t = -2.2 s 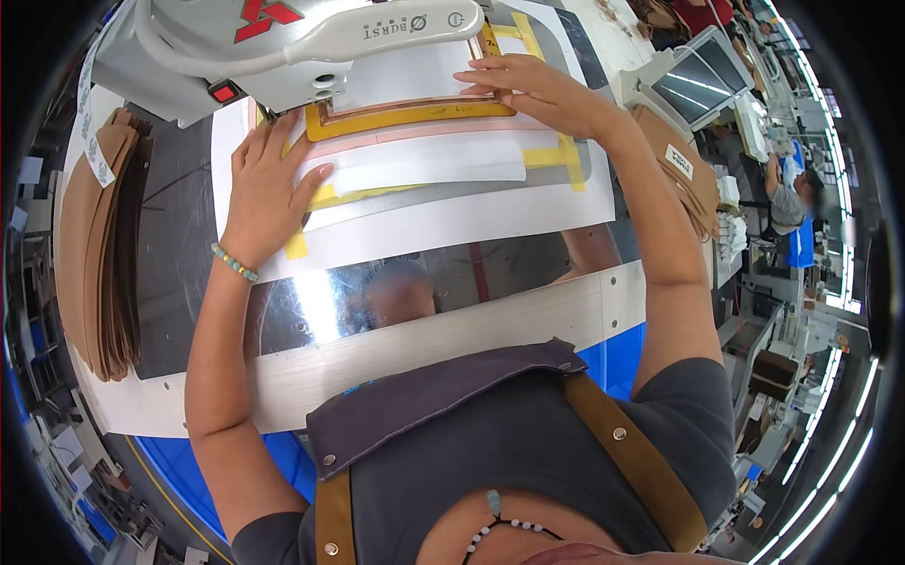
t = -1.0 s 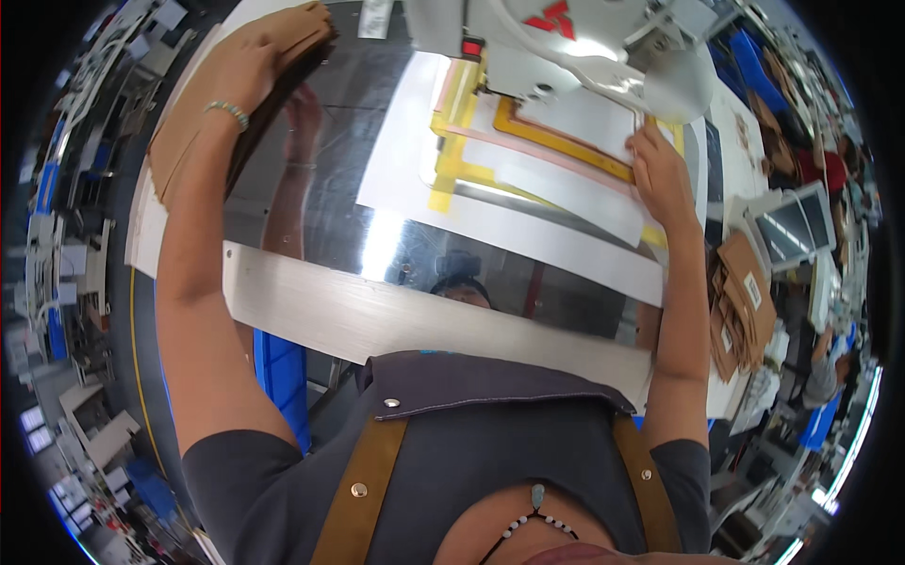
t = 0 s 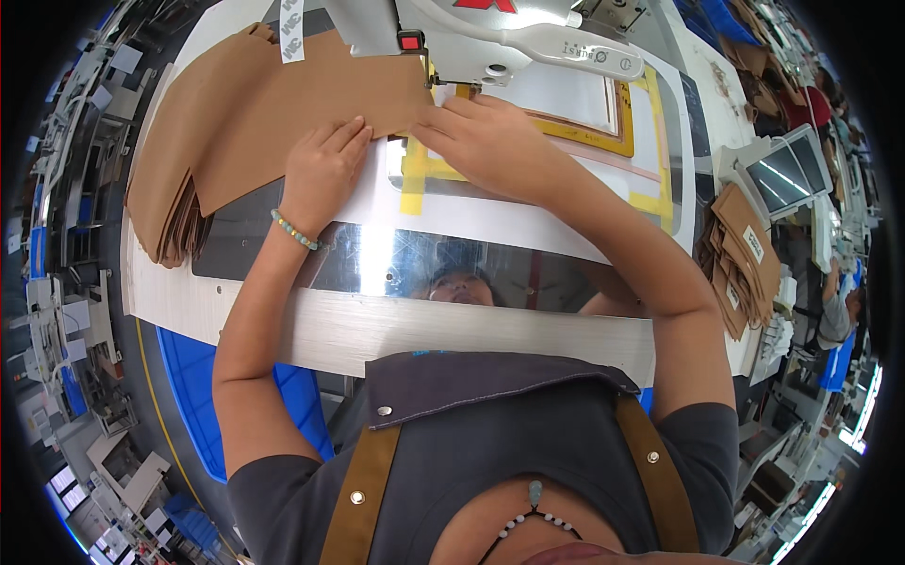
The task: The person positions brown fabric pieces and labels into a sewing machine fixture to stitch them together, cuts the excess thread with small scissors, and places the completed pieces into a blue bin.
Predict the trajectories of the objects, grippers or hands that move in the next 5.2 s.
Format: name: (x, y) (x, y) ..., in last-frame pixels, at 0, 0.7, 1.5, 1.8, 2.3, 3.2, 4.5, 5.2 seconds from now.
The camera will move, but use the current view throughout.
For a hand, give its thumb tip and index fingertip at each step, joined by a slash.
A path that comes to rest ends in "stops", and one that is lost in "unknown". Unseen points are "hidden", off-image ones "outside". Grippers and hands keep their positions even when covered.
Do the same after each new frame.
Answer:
large plain brown fabric panel: (304, 110) (357, 107) (327, 111) (367, 105) (335, 122) (327, 117) (345, 116) (447, 103)
left hand: (355, 144)/(361, 129) (262, 170)/(266, 154) (218, 203)/(219, 193) (250, 169)/(253, 157) (231, 185)/(233, 159) (476, 170)/(455, 112) (223, 199)/(228, 173) (297, 143)/(304, 130)
right hand: (450, 151)/(435, 136) (512, 153)/(509, 146) (447, 150)/(445, 145) (524, 155)/(522, 145) (573, 132)/(552, 103) (547, 117)/(515, 94) (448, 178)/(445, 171) (557, 165)/(556, 159)

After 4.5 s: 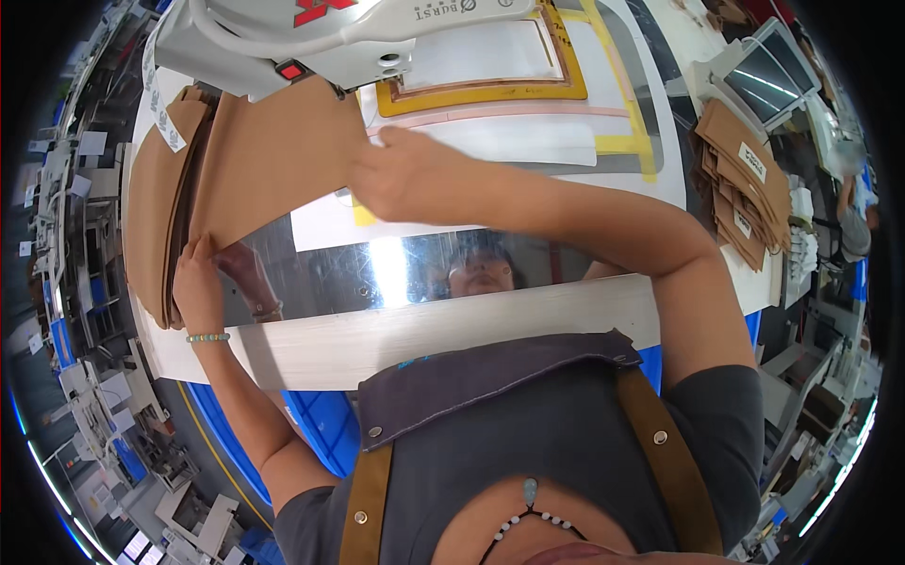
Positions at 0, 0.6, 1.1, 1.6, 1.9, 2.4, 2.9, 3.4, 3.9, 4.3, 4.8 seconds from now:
large plain brown fabric panel: (280, 153) (364, 109) (484, 57) (479, 53) (478, 55) (485, 127) stops
brown pocket piece with white label: (745, 155) (745, 155) (745, 155) (745, 155) (745, 155) (745, 155) (737, 146) (555, 47) (462, 55) stops
left hand: (204, 258)/(202, 233) (249, 189)/(252, 176) (343, 150)/(352, 120) (345, 166)/(353, 124) (341, 161)/(346, 120) (337, 165)/(344, 131) (338, 166)/(343, 132) (341, 162)/(339, 119) (354, 105)/(360, 87) (379, 73)/(395, 49) (384, 73)/(395, 44)
right hand: (392, 180)/(386, 175) (501, 132)/(497, 126) (616, 131)/(614, 112) (606, 138)/(616, 106) (608, 134)/(617, 102) (608, 137)/(611, 108) (750, 156)/(754, 154) (581, 48)/(568, 34) (470, 55)/(455, 56) (463, 58)/(454, 55) (436, 85)/(407, 85)

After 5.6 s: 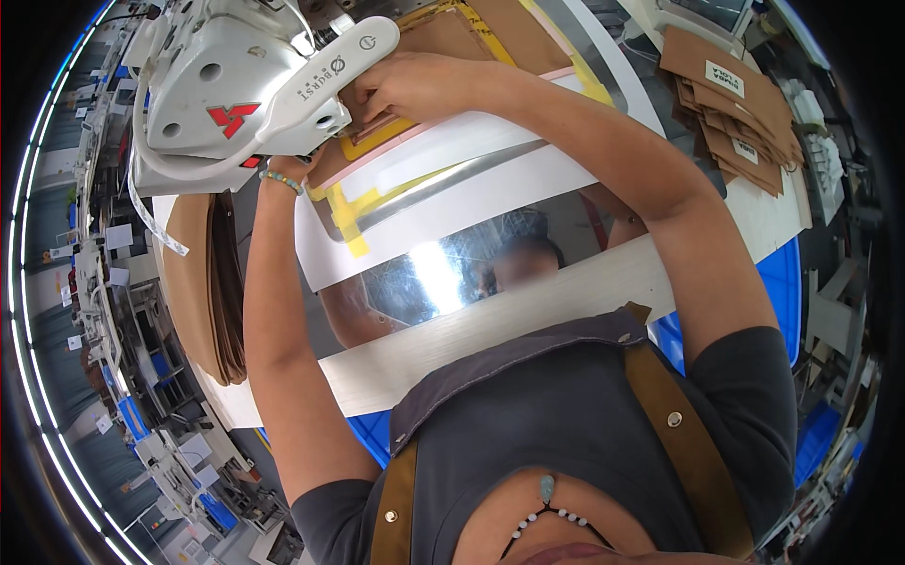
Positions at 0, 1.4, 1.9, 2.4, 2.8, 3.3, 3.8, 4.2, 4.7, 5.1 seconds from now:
brown pocket piece with white label: (417, 68) (449, 132) (449, 132) (449, 135) (446, 134) (441, 137) (407, 152) (383, 166) (348, 186) (336, 193)
left hand: (329, 119)/(327, 92) (320, 181)/(325, 168) (340, 181)/(371, 152) (340, 170)/(373, 141) (359, 168)/(388, 137) (398, 177)/(396, 141) (405, 177)/(396, 145) (423, 168)/(420, 140) (395, 167)/(391, 139) (364, 188)/(362, 161)
right hand: (384, 117)/(369, 120) (402, 128)/(392, 142) (512, 79)/(483, 71) (532, 90)/(498, 76) (531, 88)/(492, 74) (522, 95)/(485, 81) (485, 106)/(457, 95) (458, 110)/(429, 106) (472, 112)/(445, 101) (522, 107)/(496, 95)

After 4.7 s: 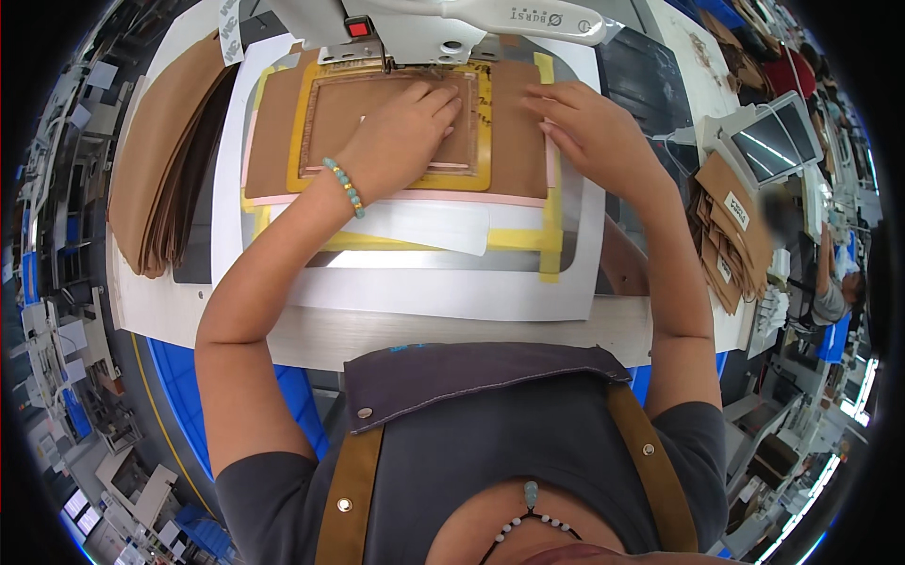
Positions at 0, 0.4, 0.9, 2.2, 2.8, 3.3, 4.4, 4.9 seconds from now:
brown pocket piece with white label: (389, 123) (374, 122) (373, 116) (367, 75) (372, 58) (511, 66) stops
left hand: (446, 131)/(457, 104) (407, 132)/(418, 108) (403, 189)/(422, 155) (413, 129)/(434, 101) (382, 86)/(400, 70) (272, 84)/(274, 54) (333, 94)/(343, 63) (346, 105)/(362, 81)
right hand: (550, 126)/(533, 104) (589, 147)/(573, 126) (477, 167)/(443, 151) (510, 196)/(480, 172) unknown

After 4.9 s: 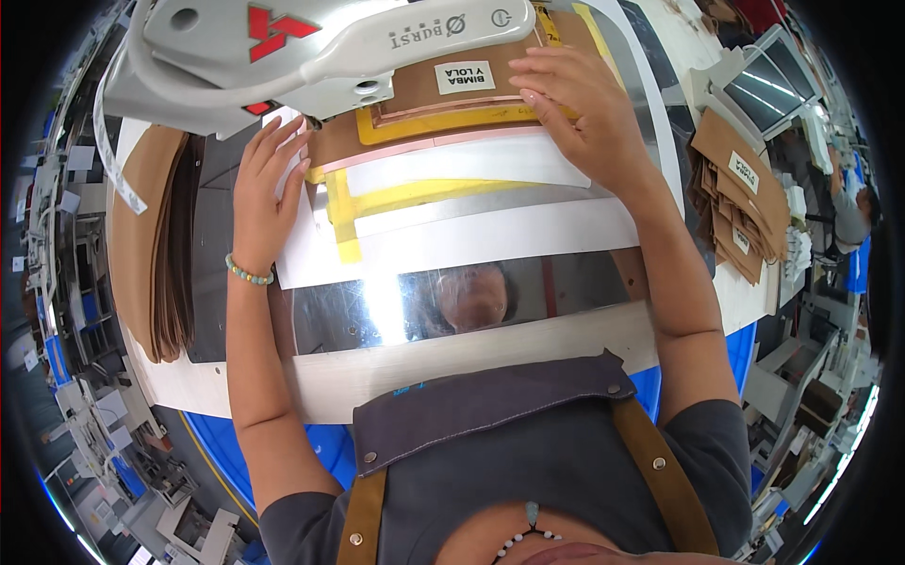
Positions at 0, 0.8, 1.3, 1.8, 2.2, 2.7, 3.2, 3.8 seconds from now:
left hand: (297, 162)/(306, 133) (268, 160)/(254, 127) (243, 148)/(233, 120) (242, 145)/(214, 112) (246, 147)/(214, 109) (239, 145)/(204, 108) (237, 144)/(209, 110) (269, 121)/(235, 88)
right hand: (530, 92)/(521, 78) (677, 51)/(682, 42) (735, 112)/(742, 125) (726, 117)/(734, 126) (715, 110)/(722, 117) (753, 99)/(758, 110) (744, 90)/(753, 100) (754, 91)/(764, 95)

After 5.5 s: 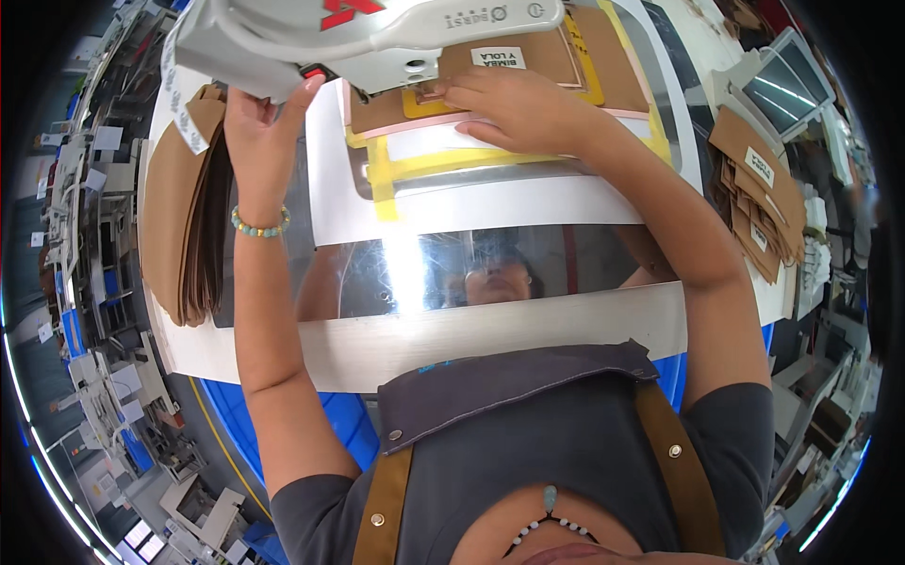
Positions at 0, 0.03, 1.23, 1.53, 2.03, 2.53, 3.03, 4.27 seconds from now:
left hand: (319, 83)/(287, 60) (315, 83)/(285, 60) (319, 75)/(286, 63) (322, 79)/(289, 65) (395, 153)/(395, 115) (430, 129)/(432, 96) (411, 126)/(412, 102) (396, 123)/(406, 102)
right hand: (463, 124)/(448, 99) (461, 125)/(446, 100) (473, 165)/(454, 129) (474, 171)/(453, 135) (503, 154)/(484, 124) outside (397, 3)/outside (815, 179)/(811, 179)

